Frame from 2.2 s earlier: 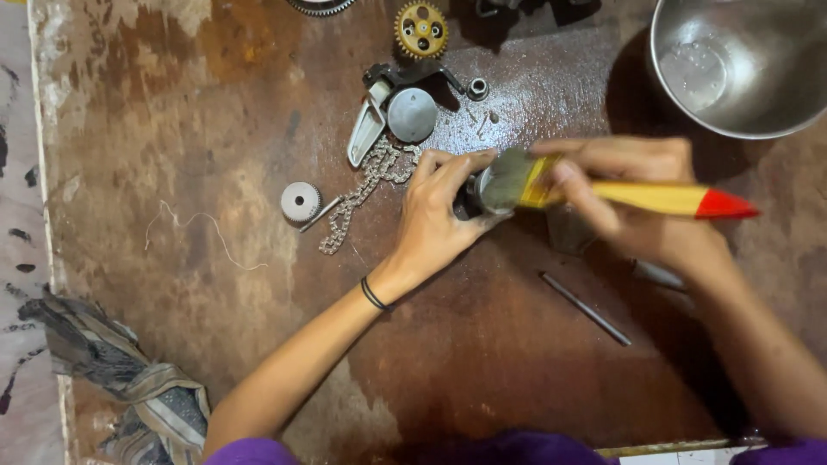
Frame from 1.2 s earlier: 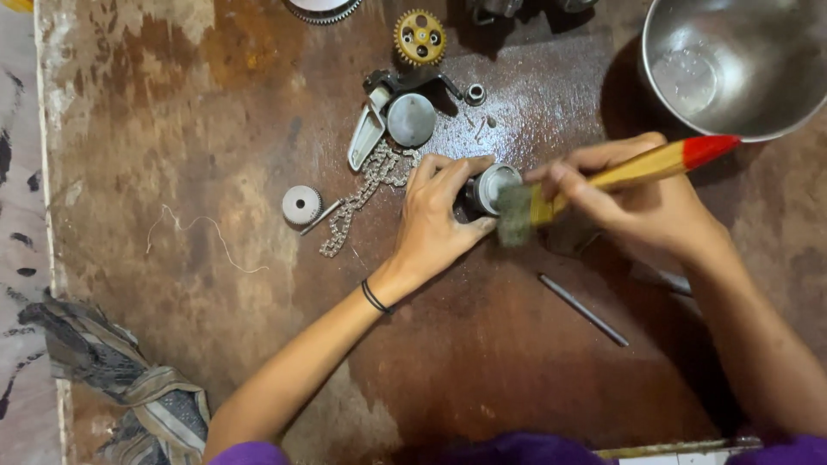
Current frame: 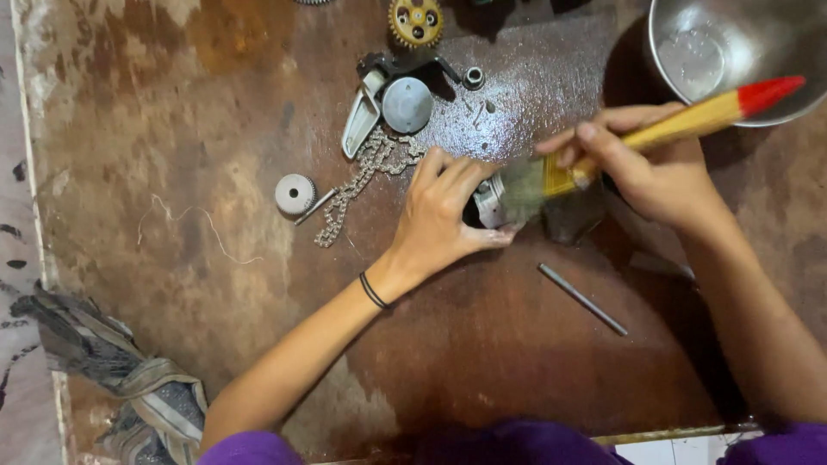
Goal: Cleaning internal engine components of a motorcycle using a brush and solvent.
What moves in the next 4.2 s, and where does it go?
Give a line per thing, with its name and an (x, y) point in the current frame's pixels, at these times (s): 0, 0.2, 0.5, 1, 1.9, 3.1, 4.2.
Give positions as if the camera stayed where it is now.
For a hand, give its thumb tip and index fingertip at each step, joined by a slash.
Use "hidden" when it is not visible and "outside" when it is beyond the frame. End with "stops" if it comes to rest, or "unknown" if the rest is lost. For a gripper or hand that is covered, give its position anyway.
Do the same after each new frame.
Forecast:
yellow paintbrush with red tip: (640, 139) (637, 149) (637, 149) (631, 160) (630, 142) (609, 175) (604, 202)
silver metal piston: (490, 201) (487, 205) (485, 196) (491, 192) (492, 194) (489, 195) (498, 185)
left hand: (511, 238)/(491, 171) (508, 239)/(492, 172) (509, 228)/(494, 166) (508, 220)/(491, 163) (505, 218)/(486, 164) (504, 218)/(489, 160) (510, 222)/(481, 148)
right hand: (583, 130)/(571, 160) (577, 138)/(565, 166) (574, 138)/(558, 155) (566, 149)/(549, 170) (575, 129)/(564, 134) (542, 167)/(527, 171) (544, 206)/(536, 197)

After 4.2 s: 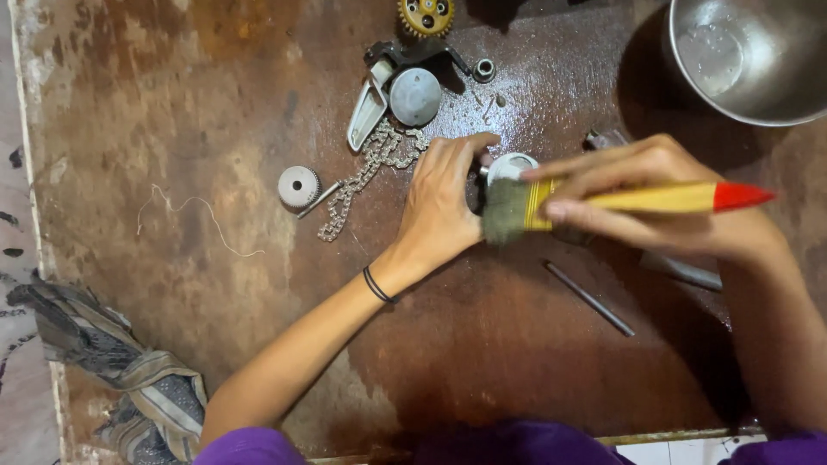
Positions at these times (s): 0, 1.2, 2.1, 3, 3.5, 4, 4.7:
yellow paintbrush with red tip: (623, 200) (659, 188) (648, 151) (645, 201) (607, 188) (624, 188) (632, 190)
left hand: (520, 217)/(493, 139) (510, 211)/(491, 147) (519, 206)/(494, 150) (516, 206)/(493, 151) (514, 206)/(484, 155) (516, 210)/(488, 152) (515, 204)/(492, 153)
right hand: (560, 202)/(550, 193) (600, 198)/(581, 198) (589, 155)/(583, 152) (582, 202)/(573, 200) (552, 183)/(541, 184) (567, 187)/(564, 187) (571, 186)/(559, 195)

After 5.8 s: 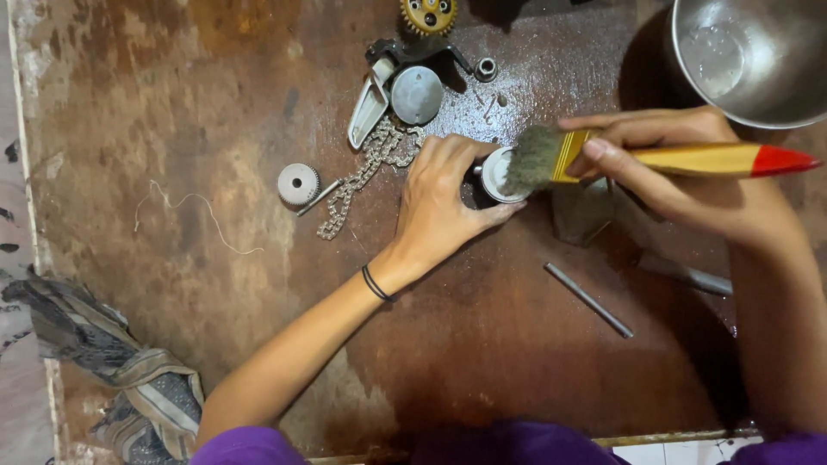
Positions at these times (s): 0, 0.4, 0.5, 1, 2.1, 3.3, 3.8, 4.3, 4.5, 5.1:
yellow paintbrush with red tip: (653, 160) (668, 169) (654, 171) (657, 226) (608, 246) (636, 232) (802, 28) outside (699, 147) (651, 222)
silver metal piston: (501, 176) (503, 175) (501, 175) (500, 174) (508, 158) (510, 156) (504, 157) (504, 158) (507, 166) (517, 165)
left hand: (514, 210)/(493, 151) (513, 205)/(492, 150) (510, 204)/(491, 149) (513, 201)/(499, 139) (504, 200)/(505, 123) (502, 196)/(499, 123) (505, 192)/(494, 130) (513, 190)/(490, 132) (518, 193)/(497, 130) (492, 194)/(512, 134)
right hand: (593, 163)/(580, 158) (597, 164)/(589, 164) (590, 168)/(582, 170) (587, 235)/(582, 233) (554, 236)/(535, 196) (563, 222)/(549, 188) (809, 46)/(795, 19) (822, 59)/(814, 37) (639, 105)/(637, 65) (568, 201)/(553, 165)

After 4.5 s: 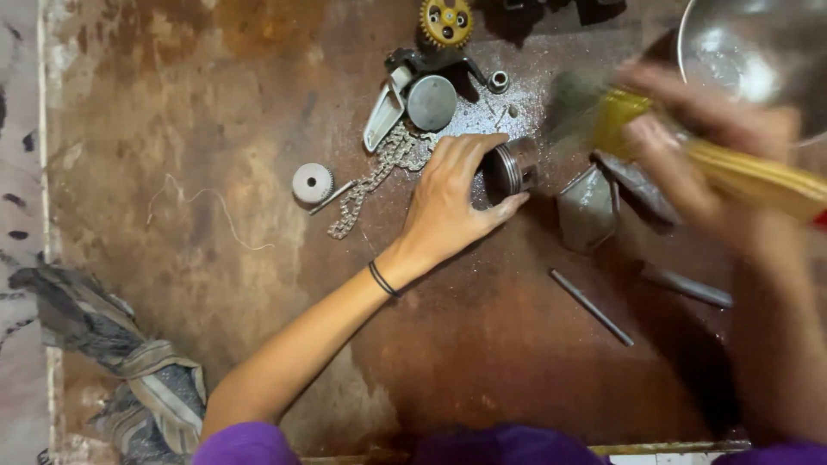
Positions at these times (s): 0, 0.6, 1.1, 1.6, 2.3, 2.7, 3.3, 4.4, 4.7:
yellow paintbrush with red tip: (698, 158) (652, 228) (642, 225) (643, 170) (617, 144) (590, 176) (617, 162) (647, 138) (645, 150)
silver metal piston: (512, 172) (521, 171) (525, 173) (523, 176) (526, 182) (526, 185) stops
left hand: (522, 199)/(503, 137) (496, 199)/(517, 142) (511, 213)/(522, 134) (518, 209)/(513, 148) (519, 213)/(519, 160) (523, 215)/(521, 165) (515, 218)/(522, 165) (523, 227)/(522, 163) (520, 220)/(524, 161)
right hand: (641, 116)/(639, 78) (572, 206)/(558, 172) (573, 227)/(557, 183) (564, 184)/(575, 143) (570, 170)/(565, 139) (550, 194)/(545, 166) (573, 204)/(564, 188) (592, 174)/(590, 147) (576, 187)/(574, 159)

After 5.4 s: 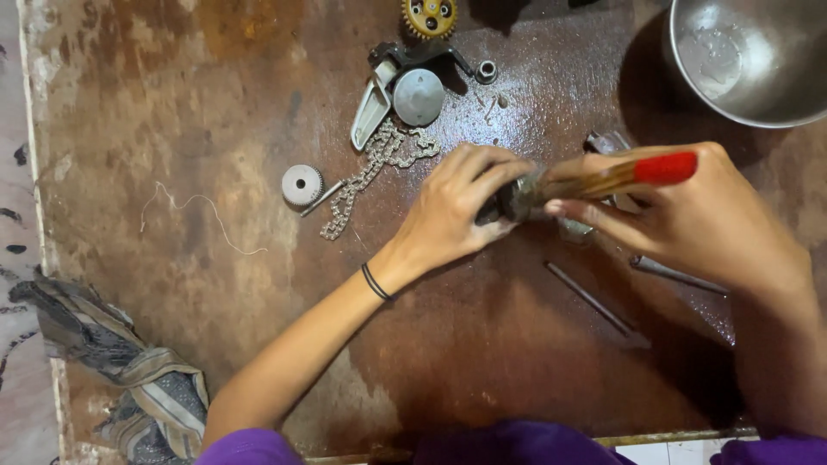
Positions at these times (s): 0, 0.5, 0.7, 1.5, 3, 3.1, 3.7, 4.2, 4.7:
yellow paintbrush with red tip: (597, 182) (622, 136) (624, 118) (646, 157) (645, 132) (656, 118) (594, 122) (563, 128) (573, 112)
silver metal piston: (519, 198) (522, 198) (525, 196) (517, 209) (526, 201) (520, 195) (502, 172) (493, 179) (497, 172)
left hand: (516, 220)/(526, 167) (525, 233)/(522, 168) (525, 231)/(523, 160) (514, 250)/(527, 178) (520, 237)/(520, 167) (514, 229)/(512, 163) (506, 200)/(499, 139) (508, 208)/(496, 146) (501, 203)/(487, 143)
right hand: (572, 217)/(559, 180) (572, 202)/(561, 175) (562, 180)/(562, 163) (572, 210)/(564, 181) (575, 183)/(570, 157) (584, 174)/(581, 146) (551, 180)/(535, 149) (530, 182)/(518, 160) (537, 157)/(532, 137)

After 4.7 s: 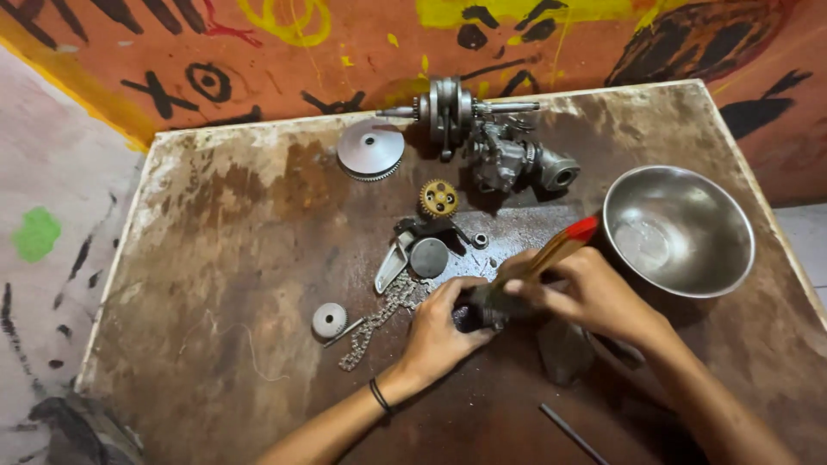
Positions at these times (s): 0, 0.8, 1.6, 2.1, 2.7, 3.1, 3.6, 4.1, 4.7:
yellow paintbrush with red tip: (538, 265) (546, 253) (552, 261) (546, 261) (539, 244) (539, 248) (544, 249) (550, 258) (553, 262)
right hand: (516, 292)/(513, 280) (525, 283)/(522, 271) (520, 302)/(510, 283) (515, 301)/(507, 280) (514, 279)/(508, 262) (519, 271)/(515, 251) (517, 278)/(513, 259) (524, 286)/(519, 277) (518, 301)/(509, 282)

